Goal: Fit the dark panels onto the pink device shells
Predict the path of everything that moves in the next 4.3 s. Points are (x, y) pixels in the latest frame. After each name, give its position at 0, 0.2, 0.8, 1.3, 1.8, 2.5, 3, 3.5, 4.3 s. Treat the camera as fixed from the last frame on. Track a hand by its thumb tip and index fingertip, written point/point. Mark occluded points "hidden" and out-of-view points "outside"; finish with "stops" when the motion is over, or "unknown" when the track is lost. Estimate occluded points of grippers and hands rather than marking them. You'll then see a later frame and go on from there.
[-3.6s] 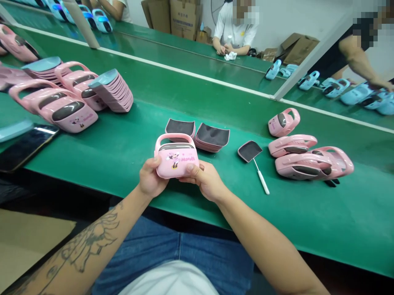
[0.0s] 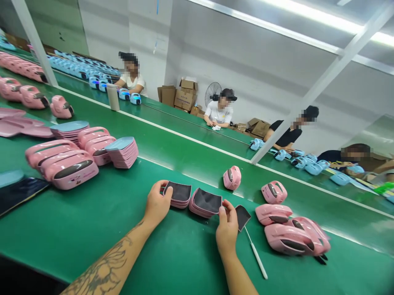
dark panel with pink rim: (206, 202) (207, 202) (205, 210) (205, 218) (202, 228) (201, 230) (199, 231) (198, 232) (202, 229)
left hand: (170, 186)/(169, 184) (170, 187)/(169, 184) (190, 220)/(194, 200) (186, 224)/(194, 203) (186, 216)/(186, 217) (187, 216)/(184, 217) (186, 214)/(183, 218) (185, 214)/(182, 219) (189, 220)/(184, 216)
right hand: (223, 205)/(223, 201) (220, 205)/(220, 203) (221, 210)/(219, 208) (225, 219)/(209, 208) (220, 232)/(201, 213) (218, 232)/(200, 212) (216, 234)/(198, 213) (215, 238)/(195, 213) (220, 231)/(200, 211)

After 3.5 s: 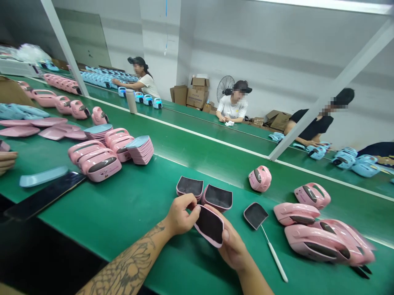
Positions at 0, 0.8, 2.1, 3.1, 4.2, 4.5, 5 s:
dark panel with pink rim: (209, 225) (212, 222) (212, 221) (216, 221) (222, 219) (221, 220) (220, 222)
left hand: (197, 207)/(194, 211) (201, 213)/(196, 209) (203, 220)/(203, 209) (205, 222)/(206, 208) (205, 211)/(206, 212) stops
right hand: (225, 231)/(206, 207) (231, 225)/(211, 205) (232, 227)/(212, 204) (235, 224)/(214, 204) (240, 207)/(212, 203) (236, 208)/(212, 204) (243, 216)/(216, 206)

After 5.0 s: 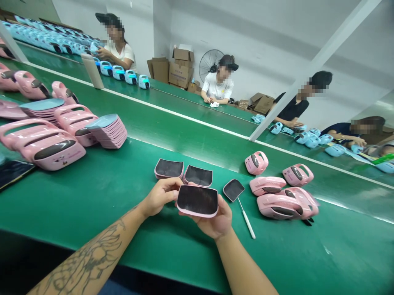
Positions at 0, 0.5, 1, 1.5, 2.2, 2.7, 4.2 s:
left hand: (182, 193)/(184, 194) (180, 193)/(183, 194) (182, 192)/(183, 194) (183, 192)/(183, 193) (183, 193)/(183, 194) (183, 194)/(184, 194) (166, 182)/(161, 191)

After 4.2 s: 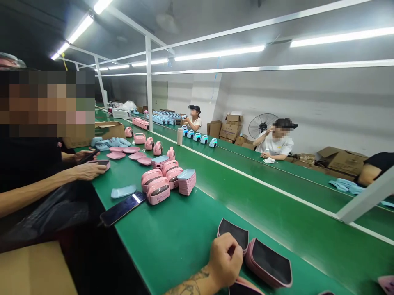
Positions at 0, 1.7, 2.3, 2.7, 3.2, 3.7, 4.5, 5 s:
pink device shell with handle: (171, 153) (209, 174) (219, 290) (226, 283) outside outside outside outside
dark panel with pink rim: hidden (262, 283) outside outside outside outside outside outside
left hand: (240, 249)/(234, 258) (202, 158)/(204, 165) outside/(223, 292) outside/(232, 254) outside/(249, 264) outside/(248, 267) outside/(255, 267) outside/(261, 271)

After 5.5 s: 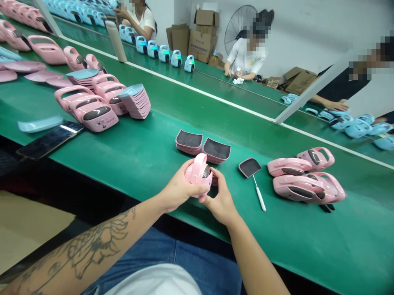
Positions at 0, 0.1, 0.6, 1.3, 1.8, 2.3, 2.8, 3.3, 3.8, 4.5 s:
pink device shell with handle: (199, 175) (198, 174) (194, 180) (184, 177) (182, 180) (182, 180) (177, 185) (177, 193) (182, 194) (195, 199)
dark panel with pink rim: (206, 181) (206, 181) (199, 185) (188, 179) (184, 181) (183, 183) (173, 199) (173, 207) (179, 207) hidden
left hand: (212, 187)/(206, 159) (211, 187)/(206, 160) (198, 170)/(202, 175) (180, 164)/(194, 165) (174, 168)/(193, 168) (171, 169)/(189, 170) (161, 156)/(177, 169) (157, 168)/(179, 175) unknown
right hand: (198, 197)/(210, 168) (197, 200)/(210, 168) (199, 195)/(203, 168) (210, 176)/(203, 183) (202, 183)/(183, 187) (199, 185)/(184, 189) (174, 211)/(190, 178) (177, 215)/(191, 187) (183, 215)/(199, 185) (198, 211)/(212, 184)

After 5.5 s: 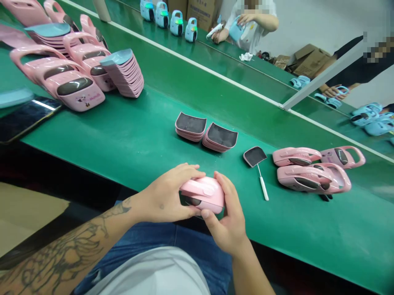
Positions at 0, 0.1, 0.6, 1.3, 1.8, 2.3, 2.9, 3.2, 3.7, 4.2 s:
pink device shell with handle: (202, 195) (205, 197) (234, 202) (244, 209) (282, 137) (255, 108) (292, 88) stops
left hand: (200, 210)/(205, 176) (205, 212)/(212, 180) (210, 214)/(225, 182) (204, 210)/(219, 180) (202, 130)/(206, 117) (176, 116)/(175, 116) (206, 131)/(211, 124) (204, 130)/(207, 122) (205, 136)/(211, 116) (203, 131)/(203, 124)
right hand: (203, 208)/(217, 176) (203, 212)/(218, 177) (225, 212)/(231, 184) (221, 222)/(235, 188) (249, 156)/(263, 144) (250, 115)/(254, 116) (231, 136)/(229, 137) (233, 138)/(229, 138) (238, 139)/(233, 142) (236, 144)/(232, 142)

